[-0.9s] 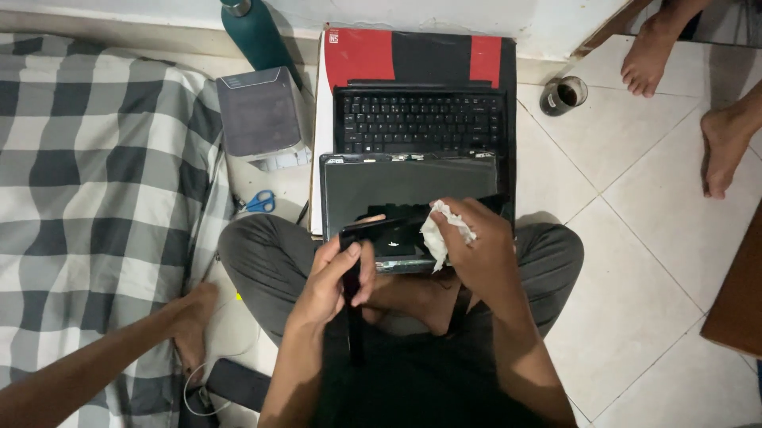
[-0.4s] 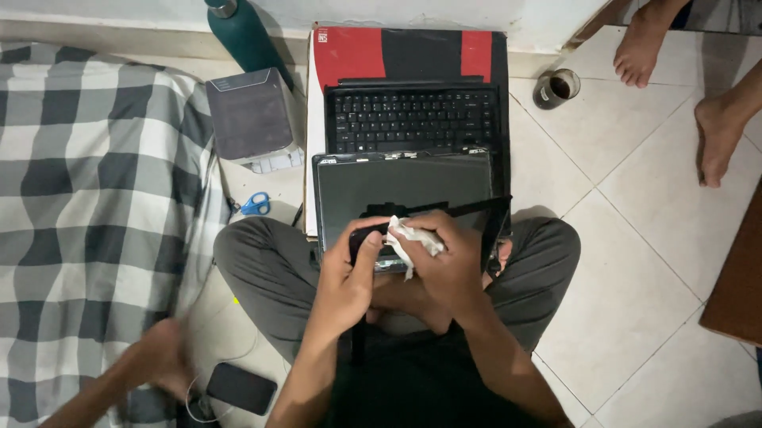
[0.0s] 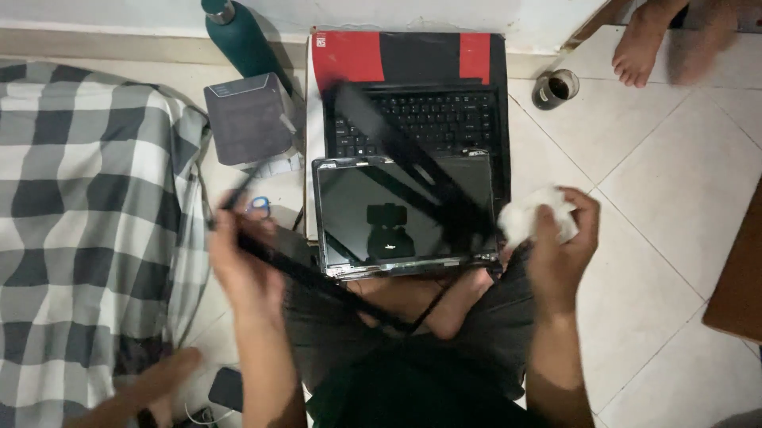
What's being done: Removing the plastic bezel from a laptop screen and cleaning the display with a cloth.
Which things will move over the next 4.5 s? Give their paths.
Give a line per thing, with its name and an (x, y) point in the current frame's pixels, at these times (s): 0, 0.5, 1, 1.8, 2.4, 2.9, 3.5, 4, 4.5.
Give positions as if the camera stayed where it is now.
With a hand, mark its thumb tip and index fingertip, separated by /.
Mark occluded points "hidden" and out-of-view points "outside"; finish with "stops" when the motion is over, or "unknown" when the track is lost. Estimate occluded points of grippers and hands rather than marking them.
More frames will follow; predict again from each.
black plastic screen bezel: (351, 214) (259, 162) (224, 149) (200, 163) (205, 174) (218, 181) (225, 191) (208, 177) (177, 175)
crumpled white tissue: (536, 216) (568, 232) (531, 189) stops
left hand: (221, 210)/(234, 203) (214, 255)/(209, 248) (198, 263)/(190, 257) (182, 275)/(176, 265) (189, 275)/(185, 260) (192, 277)/(184, 266) (190, 276)/(181, 271) (193, 279)/(182, 274) (180, 286)/(162, 284)
right hand: (542, 207)/(558, 196) (563, 238)/(589, 224) (393, 249)/(395, 246) (425, 222)/(418, 221) (606, 268)/(603, 272) (640, 367)/(639, 367) outside (553, 214)/(557, 206) (547, 243)/(551, 233)

